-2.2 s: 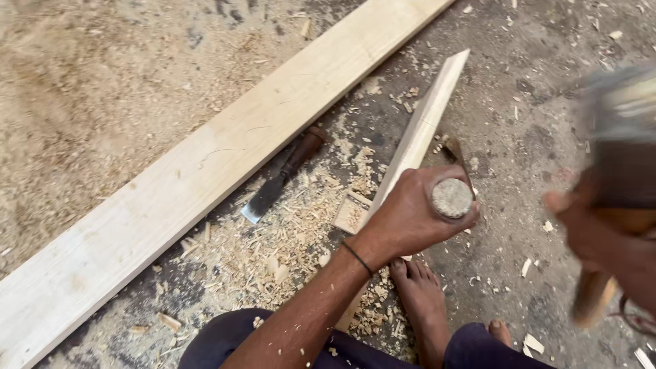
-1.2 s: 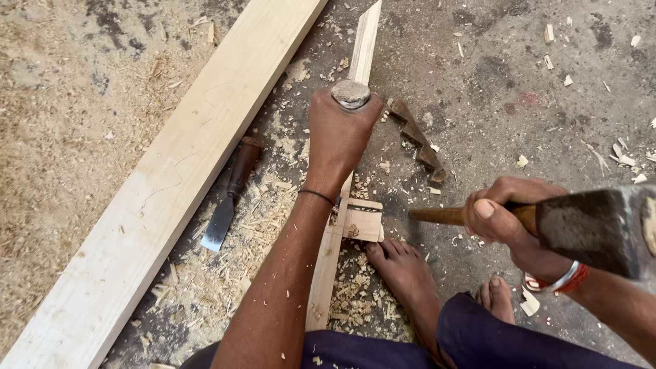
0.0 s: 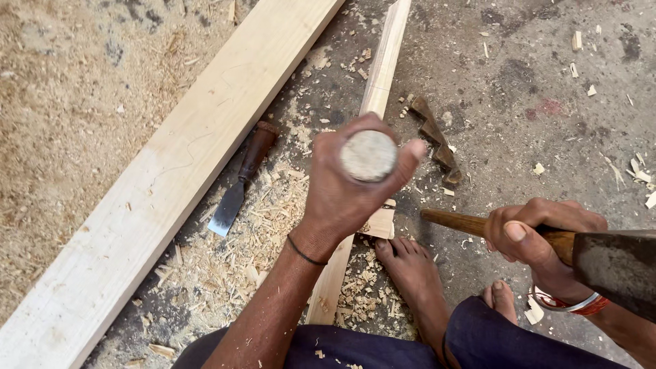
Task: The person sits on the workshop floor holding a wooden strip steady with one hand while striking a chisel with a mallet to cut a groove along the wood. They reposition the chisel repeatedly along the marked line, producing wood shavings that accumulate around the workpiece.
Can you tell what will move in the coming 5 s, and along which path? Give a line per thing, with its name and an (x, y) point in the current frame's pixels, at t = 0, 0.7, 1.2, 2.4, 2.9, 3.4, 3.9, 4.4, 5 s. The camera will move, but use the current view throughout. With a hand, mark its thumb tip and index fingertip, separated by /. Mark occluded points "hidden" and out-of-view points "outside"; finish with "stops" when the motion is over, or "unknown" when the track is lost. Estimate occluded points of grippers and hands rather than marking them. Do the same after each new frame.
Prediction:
chisel with a round, pale, worn handle end: (368, 156) (406, 190) (401, 163) (394, 184) (402, 190) (387, 213) (376, 262) (332, 199) (348, 177)
adze-style iron hammer with wooden handle: (584, 256) (537, 187) (593, 140) (602, 202) (514, 151) (471, 179) (574, 218) (572, 222) (589, 223)
left hand: (414, 154)/(397, 160) (446, 215)/(442, 182) (432, 183)/(415, 176) (431, 182)/(421, 176) (431, 190)/(421, 178) (433, 207)/(429, 185) (432, 258)/(396, 270) (397, 189)/(381, 191) (399, 173)/(385, 180)
right hand: (383, 245)/(391, 238) (393, 255)/(391, 240) (384, 239)/(385, 224) (510, 200)/(513, 210) (498, 204)/(487, 185) (450, 235)/(445, 218) (489, 205)/(500, 230) (491, 206)/(497, 229) (508, 204)/(514, 230)

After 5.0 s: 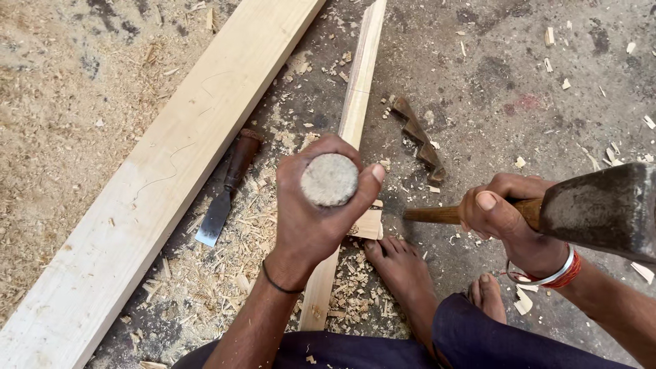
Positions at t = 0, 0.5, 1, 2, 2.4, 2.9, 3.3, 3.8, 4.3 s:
chisel with a round, pale, worn handle end: (329, 180) (397, 178) (390, 172) (407, 172) (354, 250) (329, 155) (367, 155) (383, 147) (393, 169)
adze-style iron hammer with wooden handle: (564, 213) (561, 207) (489, 152) (552, 190) (569, 196) (585, 213) (595, 205) (561, 78) (585, 157)
left hand: (378, 174)/(366, 181) (426, 194)/(418, 179) (425, 195)/(423, 162) (443, 189)/(430, 180) (402, 240)/(393, 238) (376, 143)/(363, 157) (405, 149)/(391, 152) (412, 148)/(398, 139) (424, 181)/(409, 165)
right hand: (487, 199)/(495, 224) (476, 193)/(462, 197) (390, 254)/(385, 240) (487, 180)/(498, 202) (511, 183)/(511, 209) (533, 189)/(530, 219) (389, 244)/(395, 244) (372, 243)/(371, 231) (393, 261)/(378, 234)

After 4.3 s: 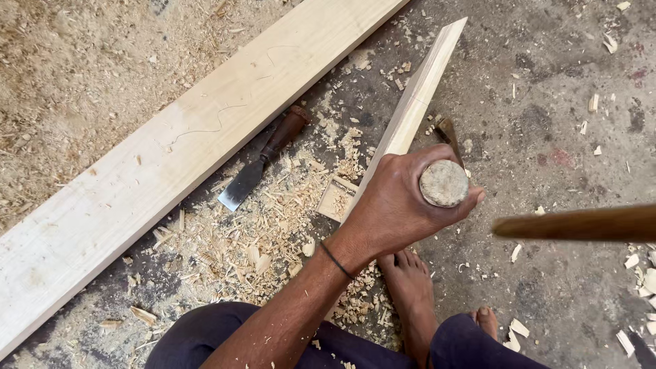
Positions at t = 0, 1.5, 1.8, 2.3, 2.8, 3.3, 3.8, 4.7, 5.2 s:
chisel with a round, pale, worn handle end: (444, 183) (356, 310) (400, 159) (400, 176) (441, 179) (437, 192) (420, 200) (447, 134) (384, 242)
adze-style iron hammer with wooden handle: (605, 223) (583, 259) (575, 265) (591, 289) (603, 255) (632, 153) (500, 193) (571, 258) (592, 257)
left hand: (473, 203)/(459, 184) (402, 319)/(380, 318) (468, 166)/(444, 167) (449, 182)/(430, 183) (470, 197)/(459, 188) (463, 211)/(452, 195) (457, 224)/(459, 175) (484, 148)/(477, 142) (442, 251)/(419, 250)
right hand: (391, 275)/(383, 245) (518, 247)/(523, 265) (516, 252)/(518, 268) (375, 270)/(377, 260) (386, 274)/(383, 260) (395, 249)/(396, 230) (476, 233)/(485, 221) (499, 254)/(504, 267) (528, 237)/(526, 262)

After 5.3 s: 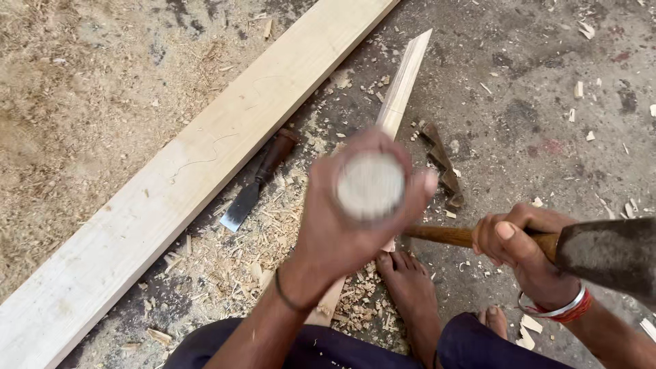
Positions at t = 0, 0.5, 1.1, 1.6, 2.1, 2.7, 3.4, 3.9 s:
chisel with a round, pale, worn handle end: (369, 186) (361, 164) (387, 182) (377, 188) (417, 186) (418, 193) (398, 191) (372, 245)
adze-style iron hammer with wooden handle: (574, 248) (584, 289) (599, 266) (469, 155) (611, 216) (613, 189) (554, 236) (577, 244)
left hand: (428, 187)/(410, 187) (406, 166)/(390, 173) (426, 190)/(415, 191) (427, 191)/(421, 163) (443, 195)/(434, 180) (444, 209)/(438, 189) (427, 195)/(415, 197) (424, 233)/(408, 237)
right hand: (506, 230)/(510, 256) (518, 259)/(522, 285) (400, 276)/(397, 265) (438, 222)/(431, 207) (393, 270)/(394, 251) (392, 267)/(395, 249) (480, 222)/(491, 246) (506, 227)/(507, 252)

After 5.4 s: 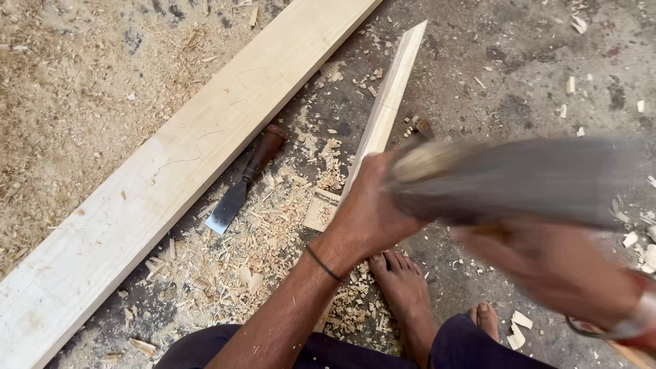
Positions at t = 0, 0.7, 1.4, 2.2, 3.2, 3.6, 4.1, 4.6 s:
chisel with a round, pale, worn handle end: hidden (389, 199) (333, 181) (361, 176) (413, 183) (405, 189) (375, 212) (389, 234)
adze-style iron hammer with wooden handle: (492, 190) (489, 205) (577, 252) (567, 264) (613, 263) (511, 163) (452, 195) (571, 249)
left hand: (442, 195)/(436, 174) (423, 221)/(420, 186) (391, 172)/(378, 188) (406, 176)/(394, 184) (439, 196)/(431, 187) (431, 202)/(421, 180) (416, 223)/(415, 192) (427, 231)/(417, 226)
right hand: (385, 274)/(377, 258) (445, 250)/(444, 230) (513, 233)/(514, 258) (378, 269)/(380, 260) (384, 271)/(380, 257) (489, 214)/(471, 187) (430, 251)/(426, 227) (498, 229)/(503, 255)

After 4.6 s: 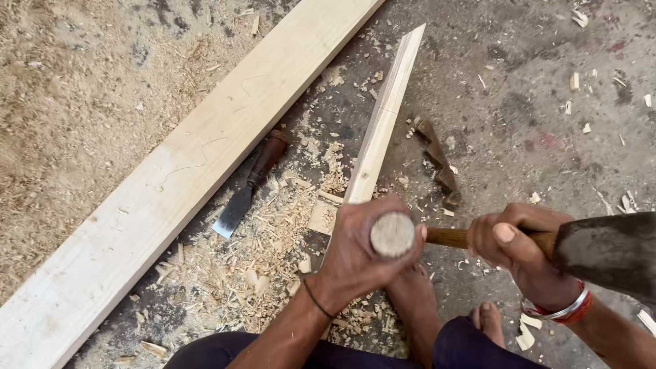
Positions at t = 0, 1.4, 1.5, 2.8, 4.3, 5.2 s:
chisel with a round, pale, worn handle end: (392, 235) (359, 179) (358, 179) (411, 194) (354, 170) (343, 206)
adze-style iron hammer with wooden handle: (574, 246) (586, 247) (586, 247) (603, 203) (532, 170) (427, 155)
left hand: (429, 231)/(420, 227) (407, 178)/(389, 187) (406, 178)/(391, 186) (444, 192)/(432, 193) (396, 169)/(384, 184) (390, 201)/(378, 184)
right hand: (500, 227)/(507, 254) (519, 223)/(526, 254) (518, 223)/(526, 255) (506, 207)/(528, 236) (507, 218)/(513, 233) (430, 206)/(433, 185)

